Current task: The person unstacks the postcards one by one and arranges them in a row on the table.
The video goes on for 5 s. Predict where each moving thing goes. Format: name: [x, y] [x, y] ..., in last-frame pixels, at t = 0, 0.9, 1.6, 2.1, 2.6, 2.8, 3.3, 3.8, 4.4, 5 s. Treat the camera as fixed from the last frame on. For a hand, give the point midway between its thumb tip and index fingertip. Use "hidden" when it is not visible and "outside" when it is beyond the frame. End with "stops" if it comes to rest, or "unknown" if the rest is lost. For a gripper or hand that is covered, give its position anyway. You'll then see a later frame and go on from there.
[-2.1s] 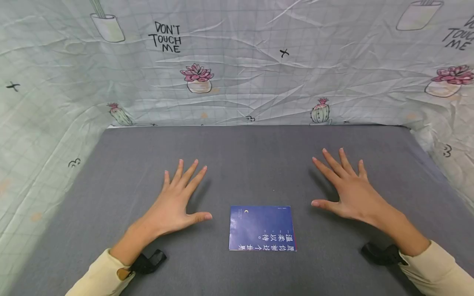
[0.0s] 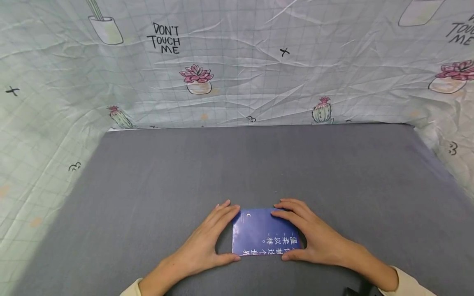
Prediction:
blue postcard: [265, 231] [264, 228] [255, 212] [244, 197] [233, 185] [226, 179] [214, 167] [204, 161] [193, 152] [186, 155]
left hand: [238, 235] [238, 232] [225, 216] [214, 201] [204, 194] [197, 186] [188, 173] [180, 166] [173, 156] [168, 158]
right hand: [275, 237] [276, 237] [279, 222] [271, 206] [259, 190] [252, 184] [239, 172] [228, 164] [214, 154] [205, 156]

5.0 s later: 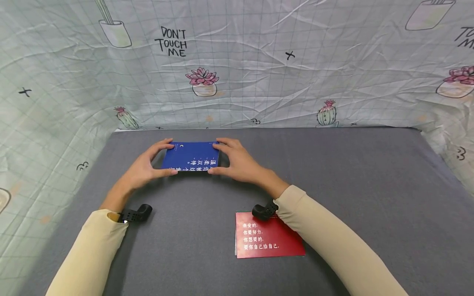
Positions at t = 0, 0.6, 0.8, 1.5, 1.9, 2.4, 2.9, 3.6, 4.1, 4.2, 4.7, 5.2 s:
blue postcard: [191, 156] [186, 161] [184, 162] stops
left hand: [173, 159] [169, 164] [168, 166] [167, 168] [168, 169] [169, 169] [168, 169] [168, 168] [168, 166] [169, 165] [187, 165] [210, 189]
right hand: [209, 158] [203, 163] [201, 164] stops

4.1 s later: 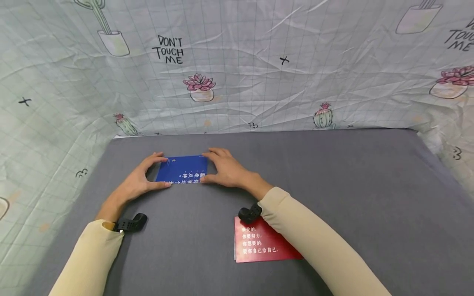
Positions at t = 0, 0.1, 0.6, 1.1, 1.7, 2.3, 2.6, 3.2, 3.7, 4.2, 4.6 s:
left hand: [167, 171] [167, 170] [185, 170] [209, 193] [229, 216] [241, 234] [245, 242] [247, 244] [247, 241] [247, 240] [246, 237]
right hand: [200, 167] [202, 166] [217, 174] [235, 187] [255, 212] [273, 230] [277, 236] [282, 240] stops

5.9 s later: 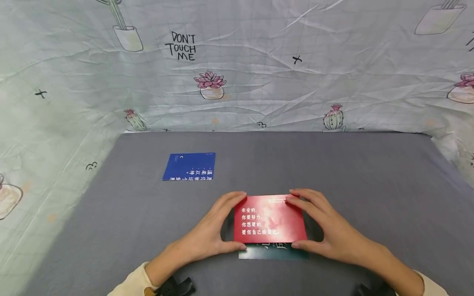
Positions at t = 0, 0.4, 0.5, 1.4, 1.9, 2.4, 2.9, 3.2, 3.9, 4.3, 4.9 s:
red postcard: [270, 219] [268, 216] [268, 215] [257, 189] [249, 178] [242, 171] [242, 166] stops
left hand: [245, 222] [246, 220] [244, 218] [232, 190] [225, 179] [220, 171] stops
right hand: [288, 223] [289, 223] [288, 221] [276, 195] [267, 182] [259, 173] [258, 168] stops

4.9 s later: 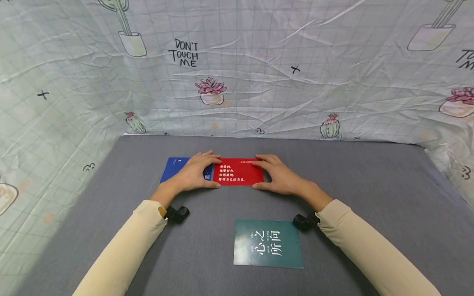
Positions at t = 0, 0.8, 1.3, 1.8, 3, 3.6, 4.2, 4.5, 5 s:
left hand: [219, 174] [220, 173] [233, 193] [234, 213] [244, 244] [244, 243] [244, 243] [246, 246] [244, 241]
right hand: [252, 175] [254, 172] [266, 180] [279, 202] [287, 245] stops

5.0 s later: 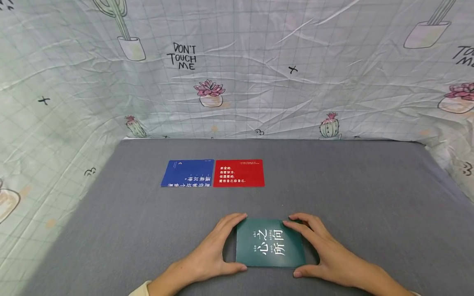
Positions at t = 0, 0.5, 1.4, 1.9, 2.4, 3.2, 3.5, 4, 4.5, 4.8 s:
green postcard with four large characters: [270, 242] [271, 240] [283, 216] [291, 197] [294, 183] [295, 171] stops
left hand: [246, 242] [246, 240] [254, 216] [263, 197] [268, 182] [271, 171] stops
right hand: [288, 248] [291, 244] [304, 221] [313, 204] [316, 189] [312, 173] [309, 173] unknown

